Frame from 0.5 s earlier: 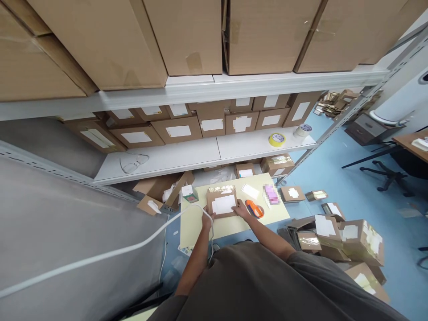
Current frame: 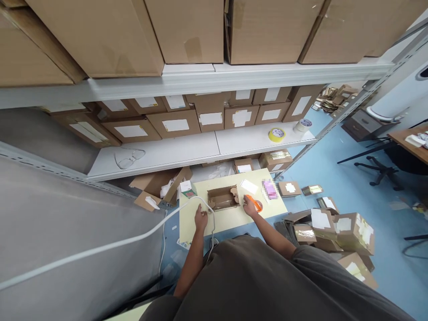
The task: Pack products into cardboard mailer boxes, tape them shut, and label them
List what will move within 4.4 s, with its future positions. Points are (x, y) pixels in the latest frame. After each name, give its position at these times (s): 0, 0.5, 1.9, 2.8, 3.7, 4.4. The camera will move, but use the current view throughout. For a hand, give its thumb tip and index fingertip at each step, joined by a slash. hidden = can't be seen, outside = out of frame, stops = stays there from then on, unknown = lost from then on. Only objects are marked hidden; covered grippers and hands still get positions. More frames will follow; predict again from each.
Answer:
small cardboard mailer box: (223, 198) (222, 197) (221, 202) outside outside outside
left hand: (208, 210)/(203, 202) (219, 209)/(218, 204) (216, 217)/(217, 216) outside outside outside
right hand: (243, 206)/(241, 196) (232, 205)/(228, 200) (227, 209)/(226, 193) (194, 306)/(178, 305) outside outside

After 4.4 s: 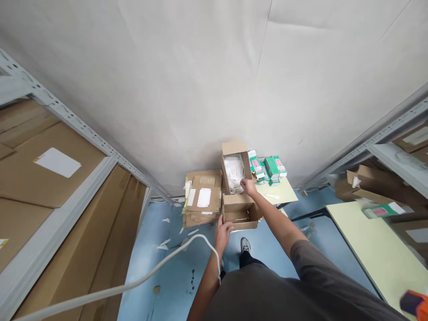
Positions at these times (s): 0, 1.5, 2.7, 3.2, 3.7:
small cardboard mailer box: (240, 213) (403, 254) (406, 230) stops
green and white product box: (384, 210) (384, 210) (372, 198) (381, 197) (393, 235)
white packing paper piece: (239, 187) (389, 250) hidden hidden hidden
left hand: (231, 228)/(233, 224) (369, 246)/(371, 250) (375, 193)/(379, 188) (387, 186)/(399, 184) (393, 220)/(402, 218)
right hand: (242, 184)/(240, 184) (404, 274)/(412, 266) (380, 195)/(388, 194) (385, 202)/(402, 200) (410, 248)/outside

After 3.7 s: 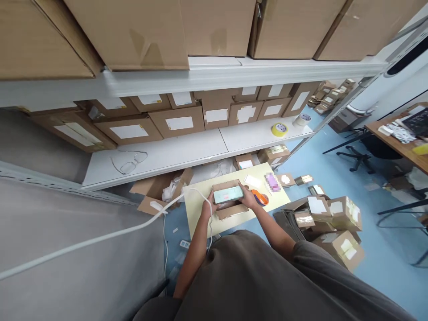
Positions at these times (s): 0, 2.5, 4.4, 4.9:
small cardboard mailer box: (229, 201) outside (224, 278) (229, 202)
green and white product box: (228, 194) outside (225, 280) (231, 205)
white packing paper piece: hidden outside (224, 267) (228, 202)
left hand: (220, 205)/(216, 191) outside (231, 290)/(232, 284) (227, 216)/(228, 215)
right hand: (241, 200)/(238, 183) outside (235, 264)/(225, 260) (250, 210)/(247, 199)

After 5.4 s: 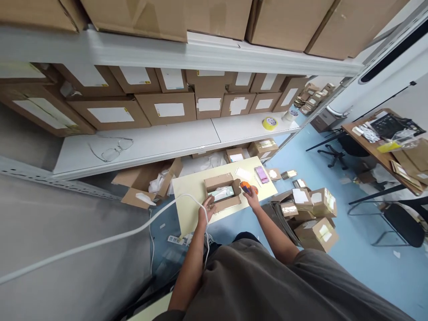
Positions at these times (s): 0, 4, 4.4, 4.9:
orange and blue tape dispenser: (248, 189) (230, 188) stops
left hand: (217, 206)/(212, 196) (206, 193)/(208, 193) (201, 198)/(204, 197) (207, 195)/(203, 197)
right hand: (243, 191)/(248, 184) (236, 190)/(240, 189) (235, 188)/(237, 186) (234, 189)/(235, 186)

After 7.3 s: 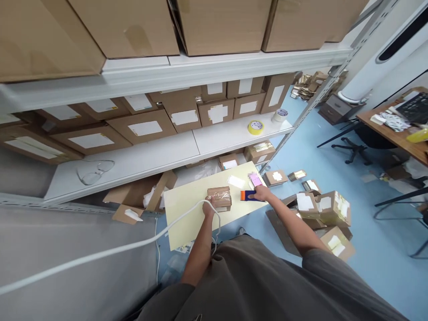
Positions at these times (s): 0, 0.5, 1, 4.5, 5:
small cardboard mailer box: (219, 199) (205, 201) (199, 205) (205, 194) (206, 192)
orange and blue tape dispenser: (247, 195) (219, 196) (204, 202) (237, 198) (237, 198)
left hand: (213, 196)/(213, 197) (190, 198)/(186, 198) (188, 204)/(187, 203) unknown
right hand: (247, 197)/(253, 196) (218, 198)/(225, 195) (200, 206)/(206, 200) (211, 201)/(213, 202) (238, 182)/(242, 181)

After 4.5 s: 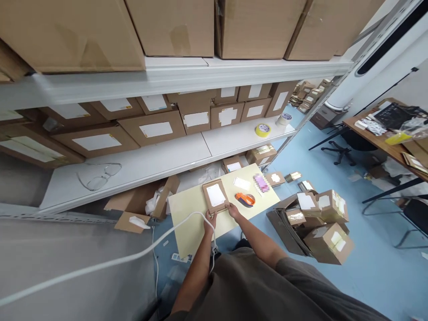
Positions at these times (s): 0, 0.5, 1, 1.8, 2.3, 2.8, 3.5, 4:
white shipping label: (242, 184) (242, 184) (241, 181) (244, 181) (231, 183) (231, 181) (242, 185) (252, 186)
pale label sheet: hidden hidden hidden hidden (282, 161) (294, 159) stops
right hand: (222, 203)/(223, 203) (245, 183)/(248, 182) (245, 185)/(248, 181) (247, 186)/(247, 184) (242, 179)/(243, 181) (242, 181)/(240, 183) (252, 183)/(249, 188) (256, 185)/(250, 190)

